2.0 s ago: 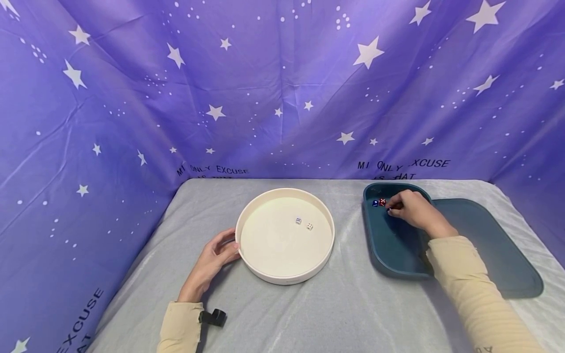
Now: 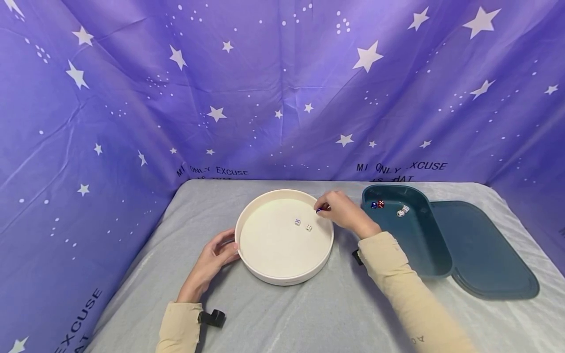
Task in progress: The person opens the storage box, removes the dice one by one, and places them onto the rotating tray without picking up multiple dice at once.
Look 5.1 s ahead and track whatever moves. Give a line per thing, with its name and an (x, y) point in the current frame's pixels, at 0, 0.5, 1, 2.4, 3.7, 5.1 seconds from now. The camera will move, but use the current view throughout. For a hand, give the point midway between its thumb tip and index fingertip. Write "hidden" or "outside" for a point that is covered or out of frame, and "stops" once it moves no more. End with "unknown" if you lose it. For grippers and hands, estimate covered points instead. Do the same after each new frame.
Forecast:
blue die: (318, 211) (309, 217) (305, 219) stops
right hand: (321, 213) (311, 219) (308, 218) (330, 203) (371, 199) (383, 205)

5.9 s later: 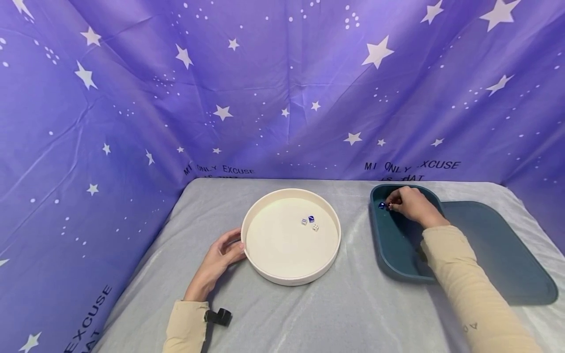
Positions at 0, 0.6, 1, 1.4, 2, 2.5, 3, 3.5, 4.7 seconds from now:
red die: (389, 207) (390, 201) (381, 199) (368, 198) (346, 202) (329, 209) (317, 217) (308, 226) (308, 229)
right hand: (395, 206) (393, 200) (385, 198) (373, 198) (351, 202) (333, 209) (320, 218) (311, 227) (322, 214)

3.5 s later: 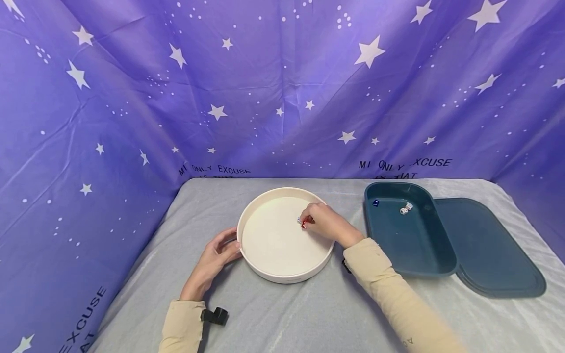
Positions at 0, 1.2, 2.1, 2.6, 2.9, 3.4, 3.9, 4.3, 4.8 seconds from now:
right hand: (306, 225) (317, 212) (346, 200) (364, 198) (370, 198) (376, 200) (379, 202) (378, 204) (380, 208)

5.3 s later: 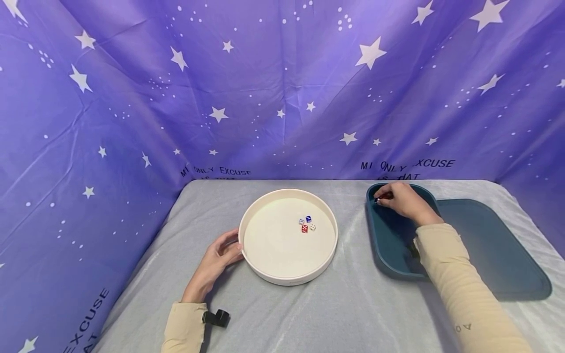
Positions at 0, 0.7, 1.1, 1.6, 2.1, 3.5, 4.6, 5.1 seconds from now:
blue die: (376, 201) (362, 193) (344, 199) (327, 213) (316, 226) (310, 233) stops
right hand: (381, 201) (367, 193) (349, 199) (331, 215) (320, 226) (321, 220) (352, 207) (369, 206)

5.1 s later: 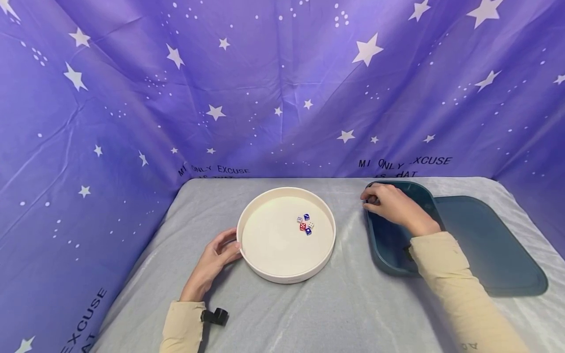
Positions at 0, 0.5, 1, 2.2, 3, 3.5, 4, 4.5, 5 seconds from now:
white die: hidden hidden hidden (402, 210) (398, 210) (389, 204) (377, 199) (362, 195) (343, 200)
right hand: (367, 204) (383, 204) (399, 206) (406, 212) (403, 210) (394, 204) (379, 199) (366, 197) (347, 200)

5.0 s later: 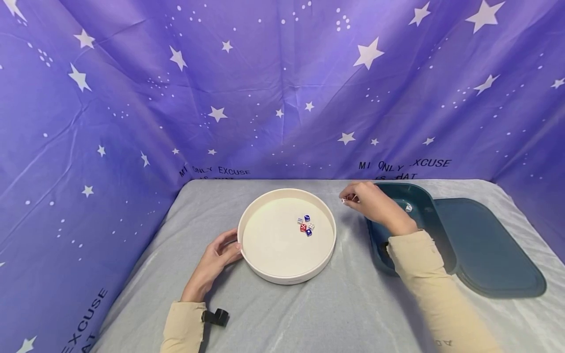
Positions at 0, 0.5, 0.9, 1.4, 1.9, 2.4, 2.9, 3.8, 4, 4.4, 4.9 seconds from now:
white die: (343, 201) (329, 205) (320, 212) (314, 218) stops
right hand: (347, 201) (332, 207) (324, 213) (319, 218) (320, 220) (319, 218) (324, 211) (346, 202) (352, 201) (365, 199) (382, 199)

